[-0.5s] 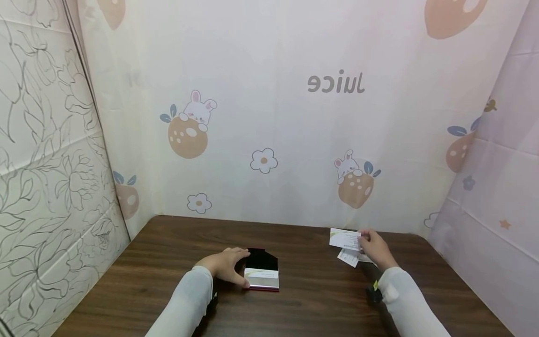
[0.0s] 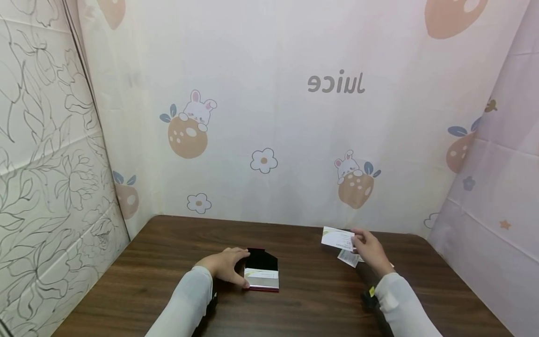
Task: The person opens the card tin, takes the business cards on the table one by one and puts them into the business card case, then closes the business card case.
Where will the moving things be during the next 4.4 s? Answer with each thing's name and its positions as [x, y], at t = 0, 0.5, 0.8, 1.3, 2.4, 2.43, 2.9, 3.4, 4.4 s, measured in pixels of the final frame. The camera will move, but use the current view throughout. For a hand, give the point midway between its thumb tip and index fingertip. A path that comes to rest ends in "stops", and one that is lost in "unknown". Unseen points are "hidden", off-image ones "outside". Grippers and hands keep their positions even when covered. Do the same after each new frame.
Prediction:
white business card: [339, 239] [316, 237] [297, 243] [268, 257] [262, 267] [262, 268] [261, 270] [260, 273] [260, 275]
right hand: [361, 236] [338, 234] [319, 238] [288, 253] [280, 262] [280, 262] [279, 267] [279, 274] [277, 276]

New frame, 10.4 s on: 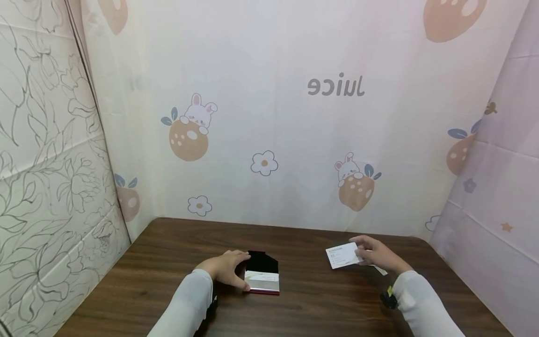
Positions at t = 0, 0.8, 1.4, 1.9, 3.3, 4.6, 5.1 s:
white business card: [343, 256] [305, 254] [272, 263] [264, 266] [261, 272] stops
right hand: [362, 249] [324, 250] [291, 258] [284, 262] [279, 271] [277, 278] [277, 277]

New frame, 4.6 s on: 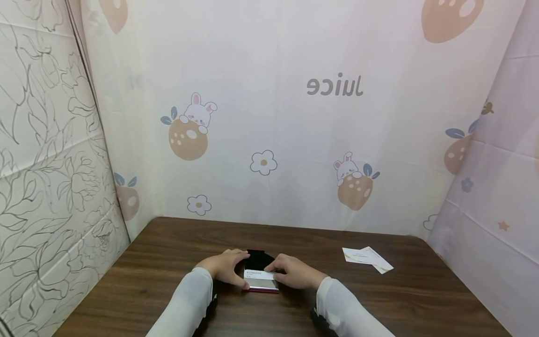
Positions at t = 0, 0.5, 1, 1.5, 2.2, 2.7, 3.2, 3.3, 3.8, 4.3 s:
right hand: [276, 276] [276, 275] [278, 274] [314, 259] [363, 253] [366, 255] [367, 257] [367, 257] [367, 255] [367, 252]

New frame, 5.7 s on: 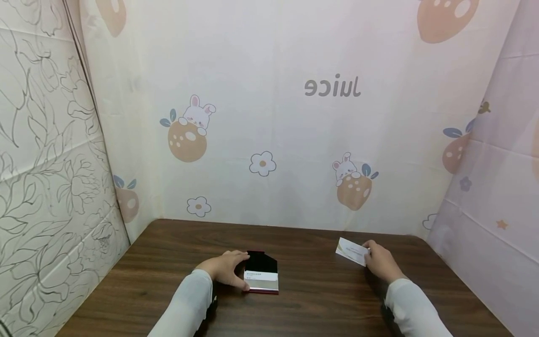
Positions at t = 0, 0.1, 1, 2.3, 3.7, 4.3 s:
white business card: [352, 251] [352, 250] [335, 251] [262, 260] [261, 276] [260, 274]
right hand: [376, 253] [375, 252] [356, 251] [280, 257] [276, 276] [276, 275]

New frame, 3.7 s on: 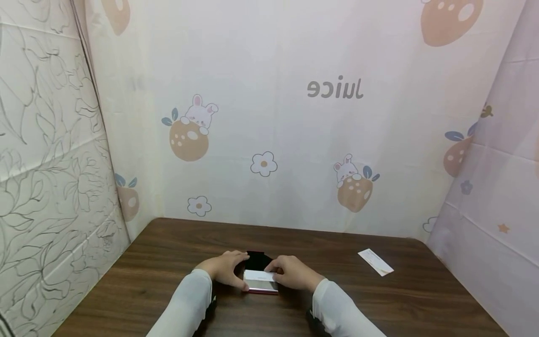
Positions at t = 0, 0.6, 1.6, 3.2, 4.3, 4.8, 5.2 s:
right hand: [276, 276] [276, 275] [302, 265] [390, 266] unknown

